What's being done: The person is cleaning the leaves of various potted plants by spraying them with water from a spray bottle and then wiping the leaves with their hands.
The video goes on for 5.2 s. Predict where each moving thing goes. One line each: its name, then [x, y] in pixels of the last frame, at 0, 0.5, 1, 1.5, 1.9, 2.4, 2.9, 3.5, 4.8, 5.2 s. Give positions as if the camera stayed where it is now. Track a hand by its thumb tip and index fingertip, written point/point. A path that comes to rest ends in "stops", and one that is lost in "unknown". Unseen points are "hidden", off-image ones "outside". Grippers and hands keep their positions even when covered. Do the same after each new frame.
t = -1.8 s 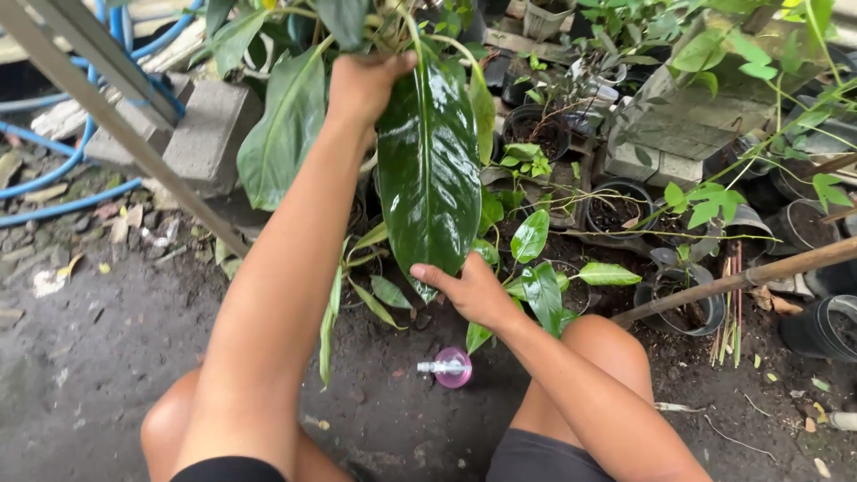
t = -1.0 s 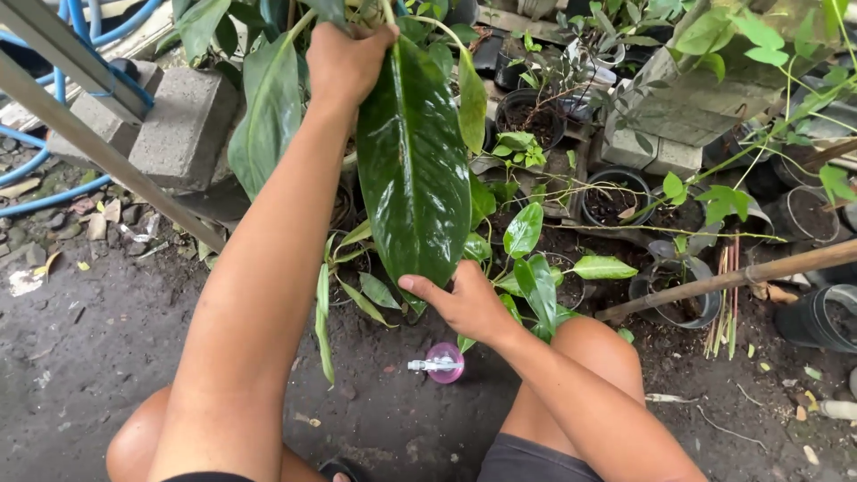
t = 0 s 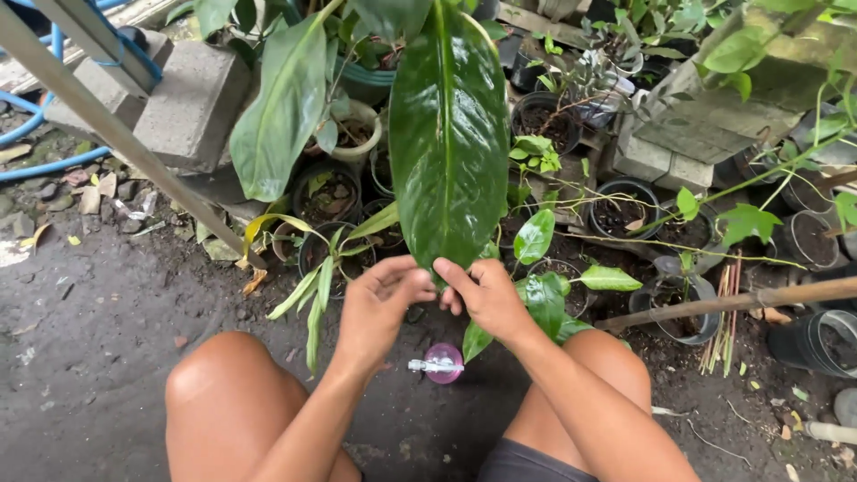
pink spray bottle with white trigger: [442, 363] [442, 363] [442, 363] [442, 363] [442, 363] [442, 363] [442, 363] [442, 363] [433, 369] [425, 368]
left hand: [424, 280]/[421, 264] [414, 286]/[419, 272] [431, 222]/[420, 216] [407, 237]/[400, 230] [403, 235]/[399, 225] [399, 237]/[403, 231] [397, 239]/[401, 236] [396, 253]/[389, 240] [328, 255]/[318, 242] [315, 282]/[306, 282]
right hand: [436, 261]/[441, 308] [420, 289]/[412, 278] [416, 287]/[409, 267] [406, 224]/[414, 211] [441, 123]/[455, 136] [443, 56]/[447, 69] [408, 54]/[414, 55] [413, 216]/[429, 222] [434, 403]/[428, 359] [424, 373]/[416, 357]

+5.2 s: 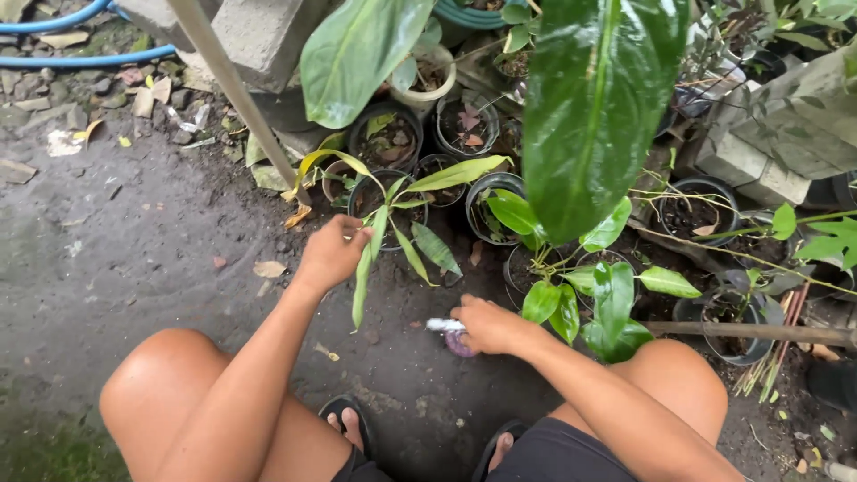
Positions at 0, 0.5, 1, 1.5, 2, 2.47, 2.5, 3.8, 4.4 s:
pink spray bottle with white trigger: [459, 337] [531, 318] [459, 366] [455, 356] [438, 334] [440, 336] [439, 334] [454, 338] [454, 338]
left hand: [370, 232]/[359, 230] [391, 252]/[398, 261] [459, 361]/[476, 404] [436, 413]/[431, 395] [349, 254]/[335, 250] [390, 224]/[387, 221] [390, 225]/[388, 220] [385, 231]/[392, 228] [378, 230]/[383, 234]
right hand: [462, 344]/[455, 326] [534, 245]/[507, 268] [416, 347]/[395, 327] [412, 345]/[397, 323] [415, 321]/[414, 286] [432, 330]/[431, 311] [429, 327]/[429, 308] [393, 277]/[383, 261] [400, 244]/[376, 226]

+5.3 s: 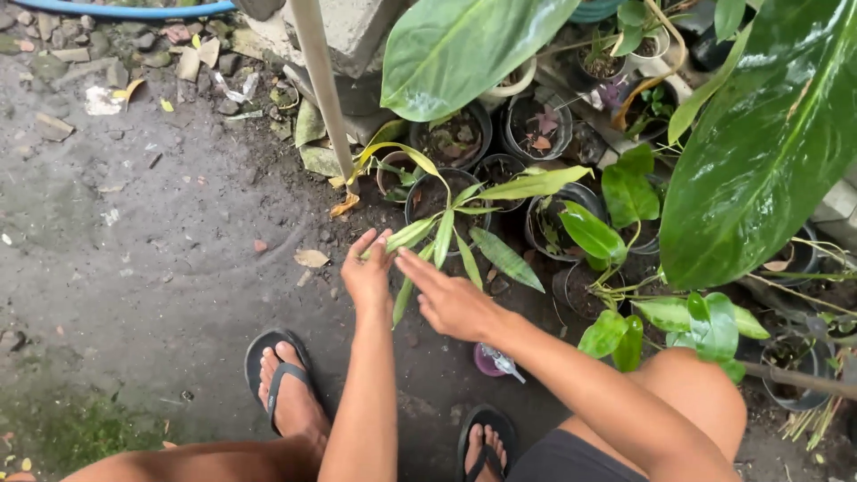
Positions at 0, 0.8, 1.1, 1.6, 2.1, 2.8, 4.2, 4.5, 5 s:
left hand: [384, 242]/[373, 233] [384, 234]/[391, 224] [368, 246]/[383, 238] [367, 249]/[382, 238] [384, 243]/[375, 256] [413, 300]/[408, 284] [415, 269]/[426, 256] [410, 261]/[412, 250] [454, 272]/[461, 274]
right hand: [427, 303]/[390, 261] [419, 286]/[403, 220] [405, 288]/[378, 229] [407, 287]/[406, 227] [417, 331]/[407, 318] [430, 308]/[404, 277] [422, 345]/[398, 318] [412, 340]/[403, 308] [497, 267]/[501, 244]

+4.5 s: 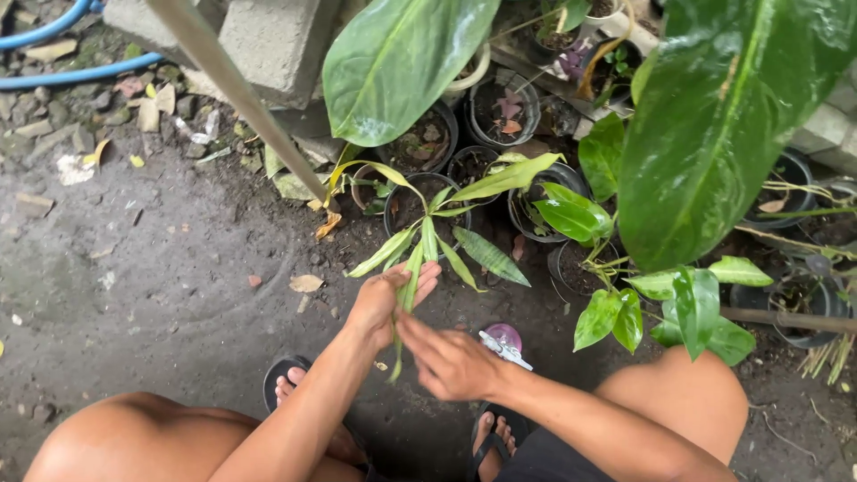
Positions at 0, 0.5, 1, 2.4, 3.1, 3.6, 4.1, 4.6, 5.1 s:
pink spray bottle with white trigger: [502, 344] [502, 344] [502, 344] [511, 343] [509, 358] [501, 345] [507, 340] [526, 333] [510, 343]
left hand: [403, 277]/[405, 263] [448, 280]/[456, 280] [468, 260]/[457, 265] [475, 301]/[461, 292] [461, 284]/[463, 272] [461, 276]/[446, 258] [453, 265]/[448, 257] [477, 335]/[477, 332] [428, 211]/[433, 205]
right hand: [418, 356]/[400, 332] [491, 267]/[492, 242] [542, 297]/[527, 281] [490, 325]/[488, 293] [493, 341]/[488, 322] [492, 349]/[486, 315] [499, 345]/[489, 311] [517, 335]/[503, 294] [498, 325]/[482, 299]

